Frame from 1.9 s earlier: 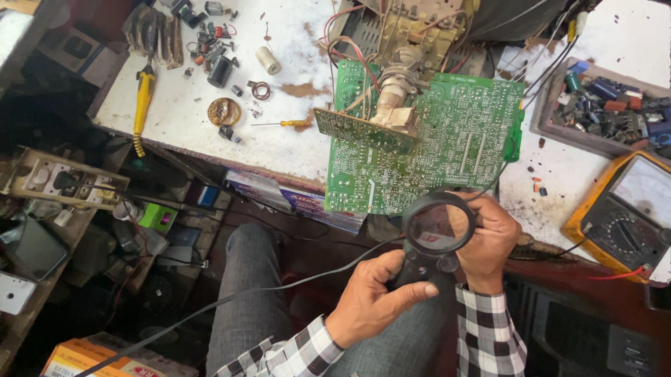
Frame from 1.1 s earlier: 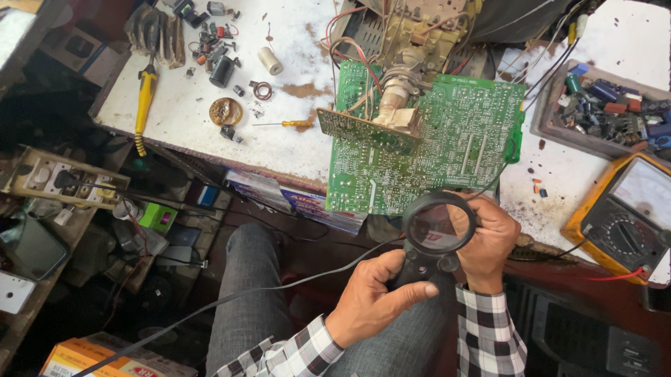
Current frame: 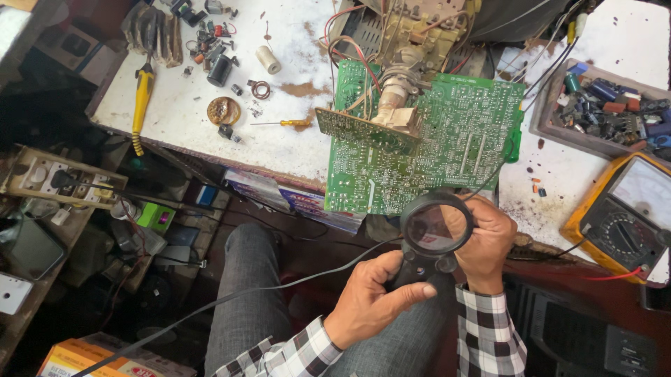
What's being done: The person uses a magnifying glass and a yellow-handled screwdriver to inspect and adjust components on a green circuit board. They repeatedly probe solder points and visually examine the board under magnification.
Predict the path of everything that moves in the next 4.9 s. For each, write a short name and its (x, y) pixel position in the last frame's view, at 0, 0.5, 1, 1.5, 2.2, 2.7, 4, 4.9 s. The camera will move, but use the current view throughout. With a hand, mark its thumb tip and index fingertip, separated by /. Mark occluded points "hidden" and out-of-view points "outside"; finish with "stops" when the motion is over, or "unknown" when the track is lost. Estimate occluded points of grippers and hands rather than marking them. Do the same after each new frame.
black magnifying glass: (432, 244) (433, 242) (432, 242) (435, 241) (437, 241) (439, 241) (442, 236) (442, 234)
red-tipped probe with black cable: (467, 197) (468, 197) (468, 196) (471, 195) (473, 193) (438, 187) (439, 183) hidden
left hand: (431, 291)/(425, 279) (431, 290)/(424, 277) (432, 290)/(425, 277) (433, 289)/(428, 274) (437, 289)/(431, 275) (438, 289)/(433, 274) (442, 288)/(438, 274) (442, 284)/(439, 270)
right hand: (445, 202)/(447, 203) (450, 201)/(449, 198) (450, 201)/(449, 197) (453, 200)/(451, 196) (450, 200)/(453, 193) (450, 199)/(451, 189) (455, 194)/(454, 187) (453, 197)/(451, 206)

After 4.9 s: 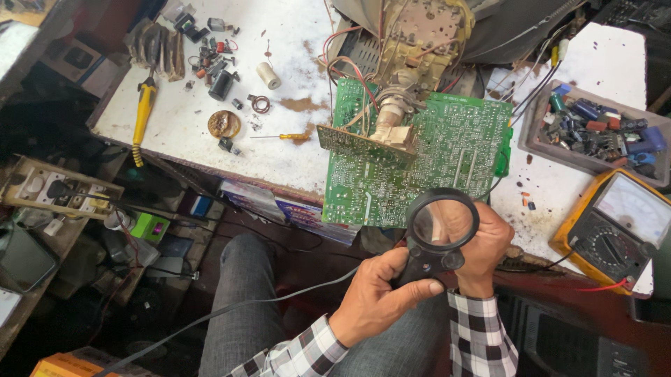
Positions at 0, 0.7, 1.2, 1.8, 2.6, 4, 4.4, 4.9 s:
right hand: (447, 205)/(445, 214) (448, 204)/(447, 203) (447, 205)/(446, 204) (445, 206)/(447, 203) (445, 204)/(447, 196) (445, 209)/(449, 206) (446, 208)/(450, 212) (444, 204)/(449, 201)

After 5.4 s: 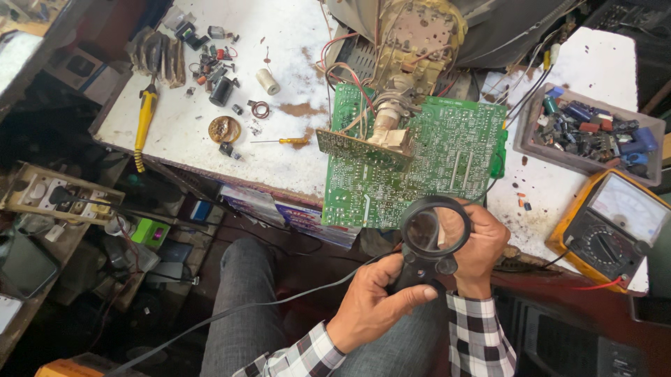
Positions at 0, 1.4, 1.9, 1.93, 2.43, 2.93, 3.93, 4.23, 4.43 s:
black magnifying glass: (430, 248) (338, 302) (343, 303) (343, 303) (346, 302) (346, 304) (186, 274) (197, 270) (238, 240)
left hand: (431, 294)/(428, 280) (342, 342)/(344, 327) (345, 343)/(347, 329) (345, 343)/(348, 329) (348, 343)/(350, 329) (348, 344)/(350, 331) (208, 316)/(201, 306) (207, 307)/(197, 309) (240, 273)/(232, 269)
right hand: (444, 208)/(444, 207) (444, 197)/(444, 193) stops

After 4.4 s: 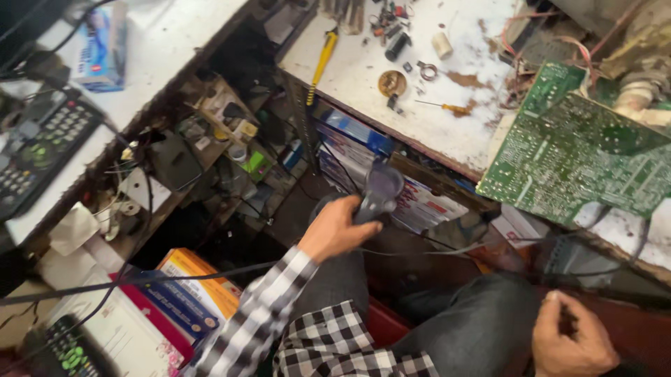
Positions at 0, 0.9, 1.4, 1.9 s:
black magnifying glass: (379, 196) (408, 152) (417, 167) (418, 167)
left hand: (377, 227)/(363, 220) (422, 155)/(412, 142) (421, 180)/(411, 156) (421, 191)/(413, 168)
right hand: (560, 299)/(560, 301) (447, 198)/(456, 191) (445, 236)/(447, 226) (486, 239)/(487, 233)

